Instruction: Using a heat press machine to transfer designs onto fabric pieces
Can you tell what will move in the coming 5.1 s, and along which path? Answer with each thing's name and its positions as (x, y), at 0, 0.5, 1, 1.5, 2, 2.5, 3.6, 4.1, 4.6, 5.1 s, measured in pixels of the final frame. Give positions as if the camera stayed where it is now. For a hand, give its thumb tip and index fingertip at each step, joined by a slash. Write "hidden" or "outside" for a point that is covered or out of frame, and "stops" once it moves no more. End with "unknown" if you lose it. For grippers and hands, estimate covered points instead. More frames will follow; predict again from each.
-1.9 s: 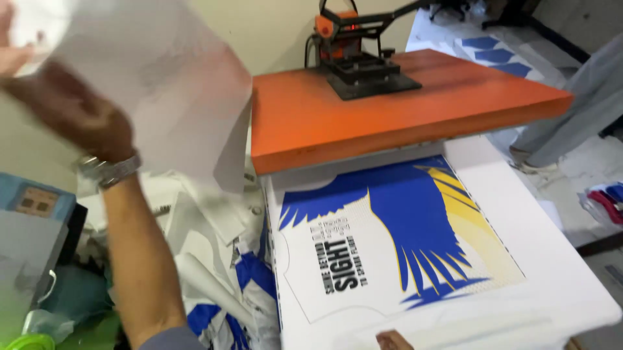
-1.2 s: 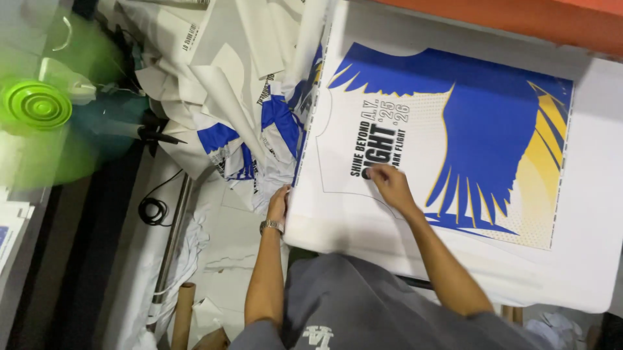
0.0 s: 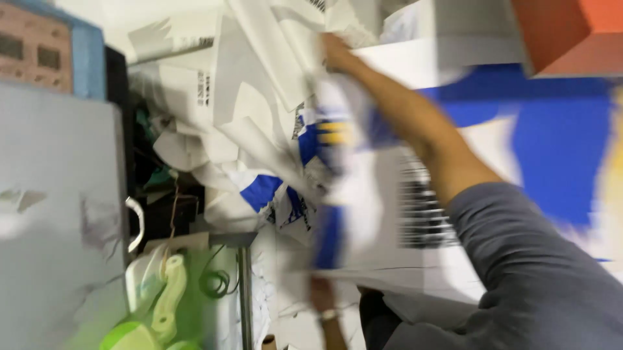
white fabric with blue and yellow wing print: (477, 170) (407, 173) (365, 176) (369, 182) (366, 179) (366, 180) (276, 212) stops
left hand: (321, 275)/(321, 269) (345, 273)/(350, 270) (354, 267)/(354, 260) (323, 267)/(325, 260) (317, 253)/(317, 256) (330, 247)/(325, 255) (407, 321)/(391, 310) (417, 326)/(397, 312) (426, 325)/(406, 328) (487, 308)/(479, 306)
right hand: (319, 53)/(321, 47) (365, 57)/(365, 47) (373, 69)/(374, 63) (340, 64)/(334, 64) (326, 92)/(325, 78) (523, 221)/(519, 213) outside outside outside outside

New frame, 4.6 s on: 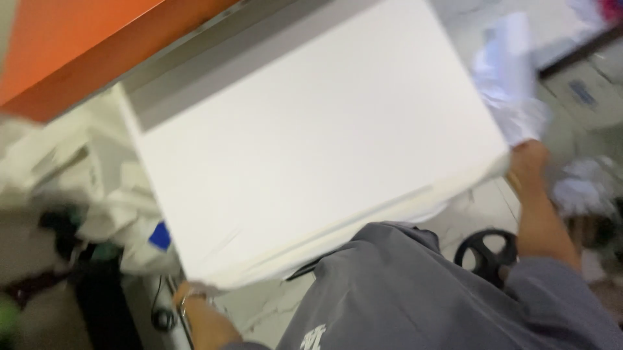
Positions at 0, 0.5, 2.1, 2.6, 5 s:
transfer sheet with purple swoosh design: hidden hidden outside outside (198, 251)
left hand: (207, 284)/(197, 291) (237, 253)/(234, 254) outside outside outside
right hand: (517, 148)/(516, 148) (351, 190)/(344, 185) unknown

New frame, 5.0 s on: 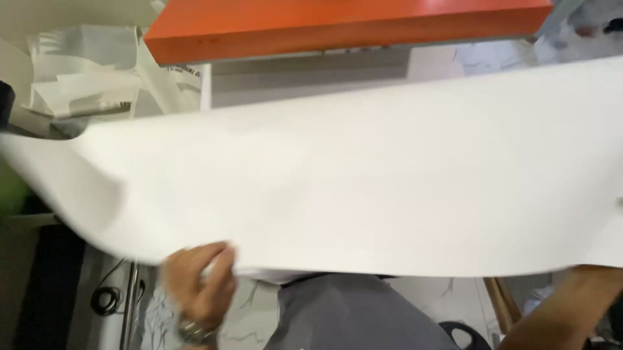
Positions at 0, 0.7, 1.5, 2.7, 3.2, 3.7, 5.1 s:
transfer sheet with purple swoosh design: (341, 180) (330, 167) (304, 160) (299, 150) (305, 152) (312, 117) (312, 117)
white sliding lower press platen: (341, 78) (341, 78) (341, 78) (341, 78) (341, 78) (324, 89) (349, 60)
orange heat press top with black handle: (341, 24) (341, 24) (341, 24) (341, 24) (341, 24) (341, 24) outside
left hand: (219, 244)/(232, 247) (274, 261)/(286, 249) (250, 197)/(233, 186) (202, 202)/(186, 200) (205, 198)/(192, 201) (230, 151)/(225, 145) outside

